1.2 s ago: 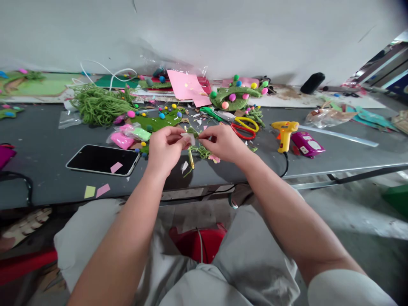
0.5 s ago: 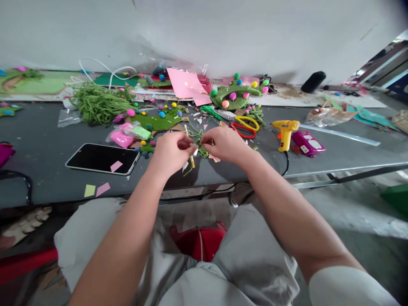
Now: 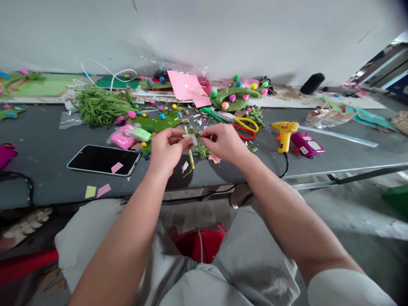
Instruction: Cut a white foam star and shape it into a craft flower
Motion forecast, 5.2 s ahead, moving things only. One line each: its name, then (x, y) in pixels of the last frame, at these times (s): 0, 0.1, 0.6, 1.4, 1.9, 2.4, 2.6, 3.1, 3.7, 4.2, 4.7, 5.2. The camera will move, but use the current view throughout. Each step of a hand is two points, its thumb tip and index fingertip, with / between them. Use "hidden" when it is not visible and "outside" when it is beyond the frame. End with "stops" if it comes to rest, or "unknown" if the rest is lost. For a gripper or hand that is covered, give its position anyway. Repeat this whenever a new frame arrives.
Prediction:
white foam star flower: (190, 140) (190, 139) (191, 139) (195, 151) (191, 139) (190, 141) (192, 142) (193, 143) (144, 127) (173, 136) (177, 138) (174, 139)
red and yellow scissors: (242, 126) (242, 126) (242, 126) (242, 126) (242, 126) (242, 126) (242, 126) (242, 126) (242, 126) (242, 126) (240, 113) (226, 138)
green yarn strand: (201, 146) (201, 146) (201, 148) (200, 146) (200, 147) (200, 149) (201, 151) (202, 151) (204, 136) (204, 146) stops
left hand: (195, 137)/(186, 135) (194, 138)/(184, 135) (195, 140)/(187, 132) (199, 149)/(193, 146) (195, 140)/(186, 131) (194, 139)/(192, 136) (199, 142)/(196, 135) (196, 142)/(195, 139) (141, 122)/(141, 117) (172, 135)/(175, 133) (175, 136)/(176, 133) (172, 138)/(174, 138)
right hand: (204, 139)/(199, 141) (203, 139)/(198, 141) (197, 142)/(195, 140) (205, 148)/(204, 152) (198, 139)/(196, 142) (197, 140)/(195, 144) (197, 140)/(196, 145) (196, 142)/(197, 147) (203, 125)/(205, 129) (241, 123)/(238, 119) (245, 120)/(250, 115) (234, 144)/(233, 137)

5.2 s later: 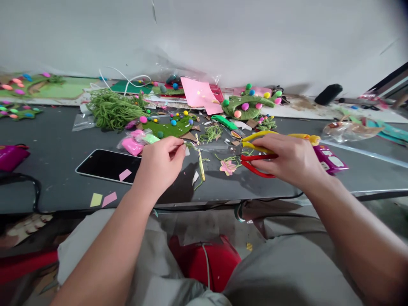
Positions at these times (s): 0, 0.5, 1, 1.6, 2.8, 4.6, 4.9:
white foam star flower: (187, 149) (188, 149) (190, 151) (190, 150) (211, 159) (232, 169) (232, 168)
red and yellow scissors: (247, 152) (246, 151) (244, 153) (245, 152) (241, 131) (251, 130) (251, 130)
yellow hot glue gun: (307, 139) (307, 139) (307, 139) (307, 139) hidden (304, 145) (312, 133)
left hand: (185, 148)/(187, 147) (188, 148)/(190, 147) (191, 150)/(192, 149) (189, 151)/(190, 149) (215, 152)/(211, 149) (227, 163)/(226, 159) (229, 162)/(227, 159)
right hand: (252, 158)/(250, 149) (251, 159)/(248, 150) (249, 160)/(246, 150) (252, 158)/(253, 152) (236, 127)/(233, 124) (290, 151)/(308, 159) (297, 138)/(295, 140)

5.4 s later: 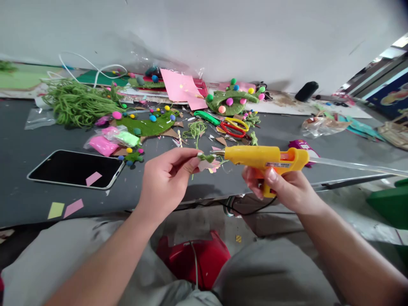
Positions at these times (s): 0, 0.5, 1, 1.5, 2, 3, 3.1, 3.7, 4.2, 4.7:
yellow hot glue gun: (268, 161) (259, 165) (258, 165) (258, 165) (288, 135) (282, 138) stops
left hand: (201, 159)/(201, 156) (202, 161)/(202, 155) (203, 161)/(203, 156) (202, 160)/(202, 155) (195, 159)/(197, 155) (201, 166)/(204, 161) (202, 166)/(205, 161) (193, 162)/(196, 153) stops
right hand: (264, 171)/(252, 181) (253, 176)/(249, 184) (253, 177)/(252, 189) (251, 179)/(252, 191) (278, 138)/(274, 146) (261, 171)/(273, 183) (250, 181)/(244, 182) (198, 227)/(203, 229) (185, 273)/(190, 266) (213, 178)/(220, 183)

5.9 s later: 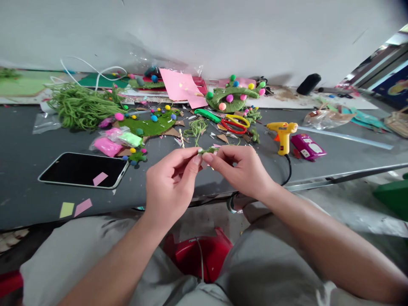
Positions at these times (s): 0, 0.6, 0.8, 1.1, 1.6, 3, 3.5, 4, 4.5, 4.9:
right hand: (200, 161)/(221, 172) (205, 156)/(225, 172) (208, 153)/(223, 172) (203, 157)/(222, 173) stops

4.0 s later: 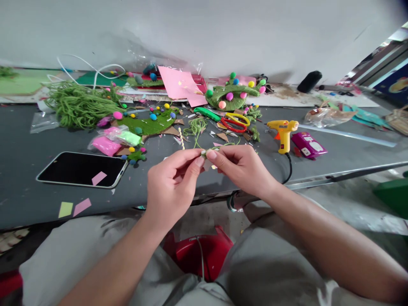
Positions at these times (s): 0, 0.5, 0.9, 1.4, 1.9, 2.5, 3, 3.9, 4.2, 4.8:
left hand: (204, 161)/(207, 153) (204, 160)/(206, 153) (204, 160)/(207, 153) (204, 161)/(207, 153) (204, 162)/(207, 152) (205, 162)/(209, 152) (205, 161)/(208, 153) (202, 159)/(203, 154) (197, 157)/(199, 152) (196, 159)/(199, 153)
right hand: (204, 156)/(227, 172) (206, 155)/(227, 172) (205, 155)/(227, 173) (205, 156)/(227, 173) (205, 156)/(228, 173) (205, 157)/(227, 173) (205, 157)/(228, 173) (199, 155)/(218, 172) (196, 154)/(215, 168) (197, 152)/(214, 168)

